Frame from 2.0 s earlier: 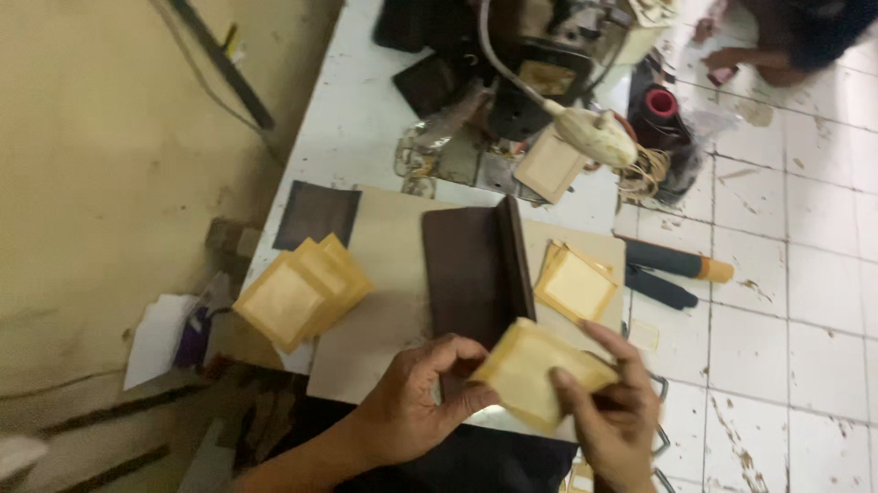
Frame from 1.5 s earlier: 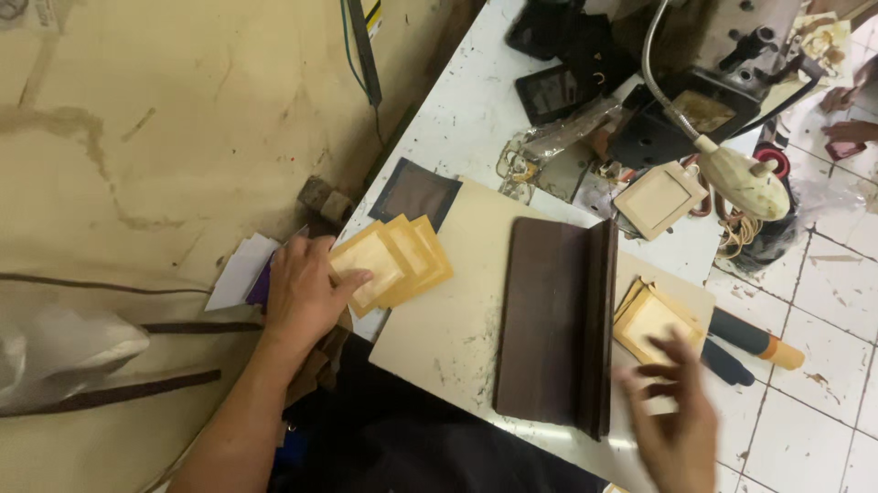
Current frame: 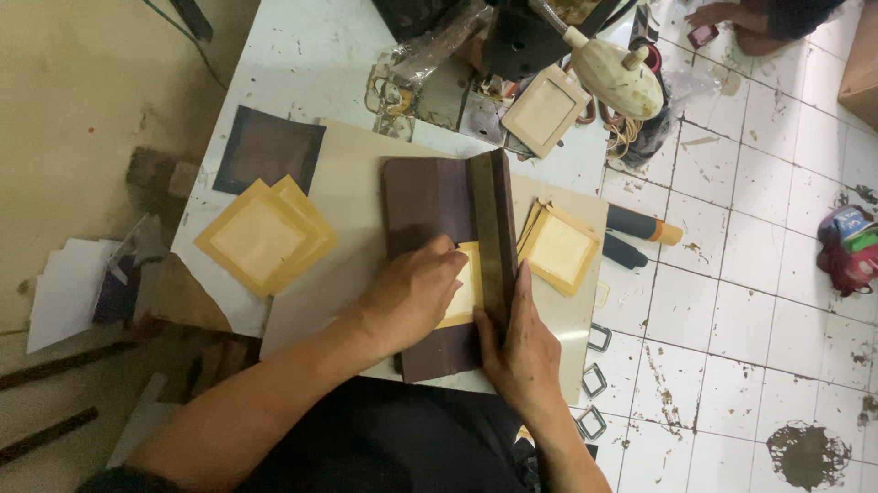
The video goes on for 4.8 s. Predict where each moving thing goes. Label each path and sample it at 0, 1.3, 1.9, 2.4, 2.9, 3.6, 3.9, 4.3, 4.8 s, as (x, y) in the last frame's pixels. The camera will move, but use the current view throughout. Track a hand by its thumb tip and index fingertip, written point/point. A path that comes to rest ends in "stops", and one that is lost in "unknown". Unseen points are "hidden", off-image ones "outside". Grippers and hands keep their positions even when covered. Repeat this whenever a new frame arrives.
dark brown hinged folding board: (450, 266) (432, 267) (448, 267) stops
yellow-bordered leather panel: (447, 285) (424, 288) (443, 288) (450, 301) (575, 270) (554, 263) stops
yellow-bordered leather panel: (255, 237) (255, 237) (255, 237) (255, 237) (257, 241) (258, 247) (282, 306) (438, 289) (445, 288)
left hand: (456, 286)/(456, 278) (422, 335)/(425, 285) (447, 289)/(424, 277) (460, 291)/(445, 278) (279, 235)/(225, 190) (256, 239)/(270, 234) (267, 290)/(293, 287) (453, 273)/(454, 246) (460, 273)/(460, 268)
right hand: (479, 317)/(527, 263) (417, 358)/(448, 306) (505, 345)/(520, 295) (499, 348)/(523, 297) (615, 269)/(640, 238) (487, 322)/(501, 276) (494, 319)/(513, 269) (501, 315)/(522, 264) (476, 315)/(528, 261)

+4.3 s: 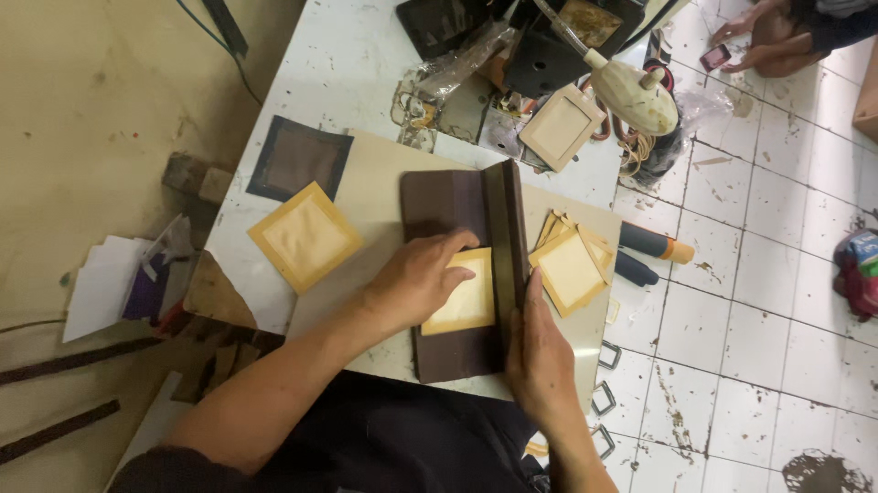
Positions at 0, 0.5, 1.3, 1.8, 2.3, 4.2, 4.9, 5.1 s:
dark brown hinged folding board: (464, 271) (466, 271) (459, 272) (445, 272) (462, 273) (461, 275) (453, 276) (453, 277)
yellow-bordered leather panel: (456, 292) (462, 291) (457, 289) (440, 296) (457, 293) (561, 273) stops
yellow-bordered leather panel: (305, 237) (305, 237) (305, 237) (305, 237) (305, 237) (281, 237) (448, 285) (450, 285)
left hand: (470, 277)/(472, 251) (476, 277)/(477, 273) (483, 321)/(480, 271) (435, 337)/(441, 286) (451, 298)/(430, 293) (268, 242)/(246, 240) (446, 283)/(452, 260) (451, 295)/(456, 267)
right hand: (516, 319)/(538, 271) (492, 318)/(544, 267) (503, 341)/(509, 278) (432, 359)/(462, 308) (524, 347)/(538, 298) (494, 321)/(522, 269) (509, 317)/(528, 264) (496, 317)/(531, 266)

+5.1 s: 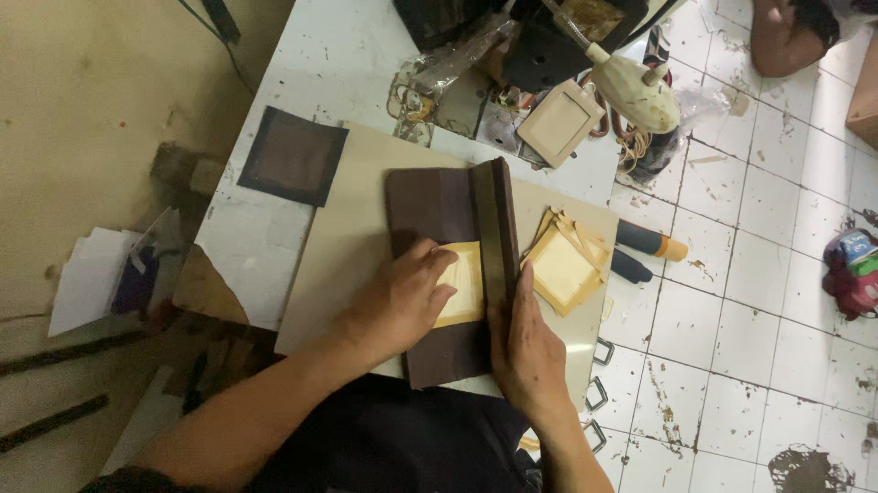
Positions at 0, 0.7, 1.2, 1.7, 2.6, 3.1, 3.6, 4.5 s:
yellow-bordered leather panel: (450, 283) (451, 289) (452, 288) (453, 287) (449, 296) (450, 293) (446, 305) (509, 324)
left hand: (450, 293)/(454, 264) (457, 289)/(456, 288) (472, 310)/(476, 262) (474, 318)/(471, 269) (414, 336)/(421, 286) (454, 283)/(439, 257) (438, 293)/(432, 260) (489, 330)/(490, 303)
right hand: (495, 316)/(530, 264) (486, 321)/(525, 266) (485, 322)/(524, 265) (493, 339)/(505, 271) (501, 353)/(519, 303) (509, 348)/(518, 301) (500, 343)/(512, 297) (543, 324)/(537, 307)

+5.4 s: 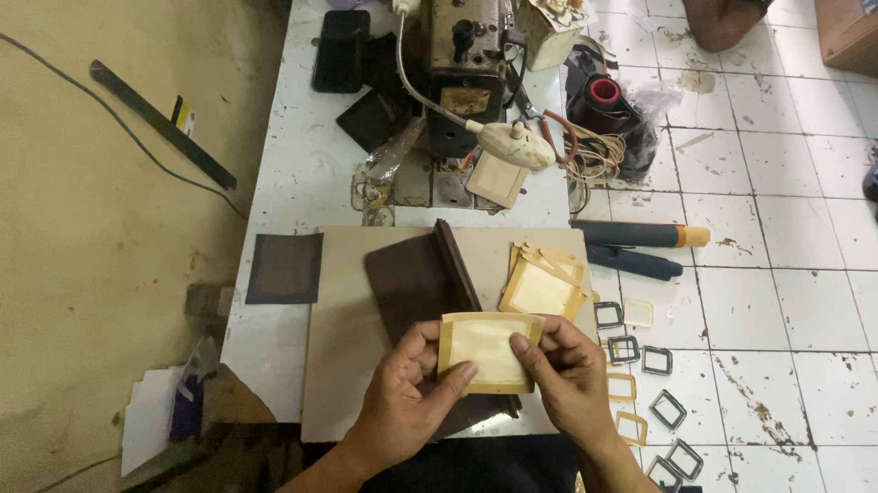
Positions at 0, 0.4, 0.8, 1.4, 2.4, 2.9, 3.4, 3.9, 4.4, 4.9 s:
dark brown hinged folding board: (432, 315) (432, 315) (432, 315) (432, 315) (437, 326) (427, 325) (431, 323) (430, 322) (417, 322) (411, 322)
yellow-bordered leather panel: (488, 353) (482, 349) (471, 346) (513, 320) (535, 281) stops
navy-bordered leather panel: (285, 268) (285, 268) (285, 268) (285, 268) (256, 273) (423, 337) (433, 337) (433, 336) (428, 335) (414, 344)
left hand: (475, 369)/(467, 338) (492, 382)/(452, 310) (495, 384)/(452, 299) (436, 346)/(429, 319) (244, 276)/(228, 275) (415, 330)/(421, 313) (436, 342)/(433, 313) (442, 344)/(438, 310) (451, 354)/(441, 314) (429, 368)/(418, 333)
right hand: (518, 341)/(513, 334) (512, 341)/(507, 334) (504, 337)/(499, 336) (549, 315)/(545, 310) (488, 344)/(493, 299) (494, 349)/(498, 298) (476, 359)/(501, 297) (480, 361)/(499, 295) (481, 369)/(474, 305) (431, 406)/(441, 346)

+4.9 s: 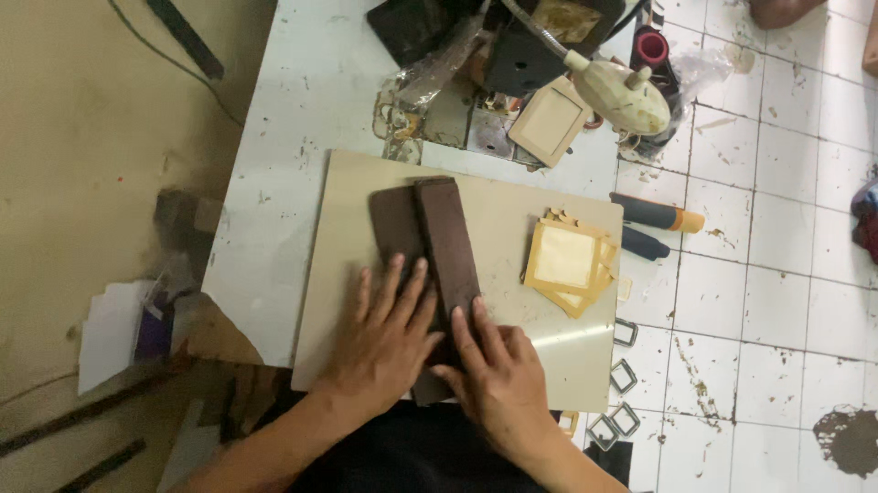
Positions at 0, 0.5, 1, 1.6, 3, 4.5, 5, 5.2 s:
dark brown hinged folding board: (431, 285) (445, 284) (444, 285) (464, 304) (415, 303) hidden hidden hidden
navy-bordered leather panel: (428, 308) (446, 300) (438, 297) (425, 288) hidden (410, 274) stops
left hand: (439, 335)/(432, 296) (422, 336)/(425, 295) (445, 289)/(431, 266) (396, 286)/(393, 258) (407, 349)/(403, 367) (171, 490)/(155, 482) (208, 486)/(217, 483) (202, 483)/(208, 474)
right hand: (433, 373)/(456, 314) (508, 355)/(520, 301) (512, 350)/(513, 301) (524, 340)/(519, 303) (464, 438)/(483, 304) (284, 363)/(274, 360) (272, 366)/(265, 358) (269, 367)/(265, 358)

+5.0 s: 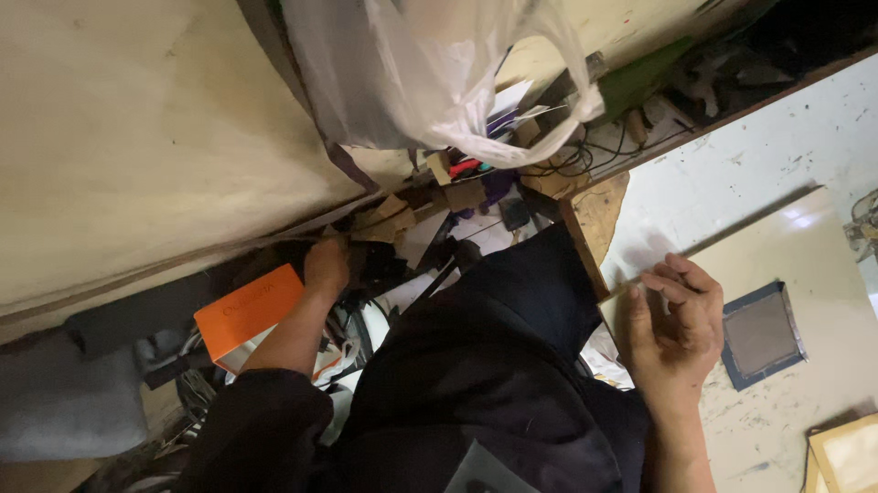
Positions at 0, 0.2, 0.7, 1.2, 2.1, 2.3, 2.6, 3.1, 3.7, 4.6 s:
left hand: (340, 256)/(344, 260) (338, 249)/(342, 248) (337, 236)/(335, 237) (328, 238)/(330, 238) (332, 247)/(330, 236) (335, 232)/(324, 245) (337, 259)/(334, 255) (333, 241)/(334, 243) (335, 246)/(336, 239) (748, 352)/(729, 339)
right hand: (639, 286)/(646, 277) (636, 285)/(644, 277) (636, 282)/(644, 275) (636, 282)/(642, 276) (633, 282)/(638, 274) (633, 281)/(641, 273) (630, 279)/(639, 272) (634, 282)/(641, 275) (647, 282)/(653, 277) outside

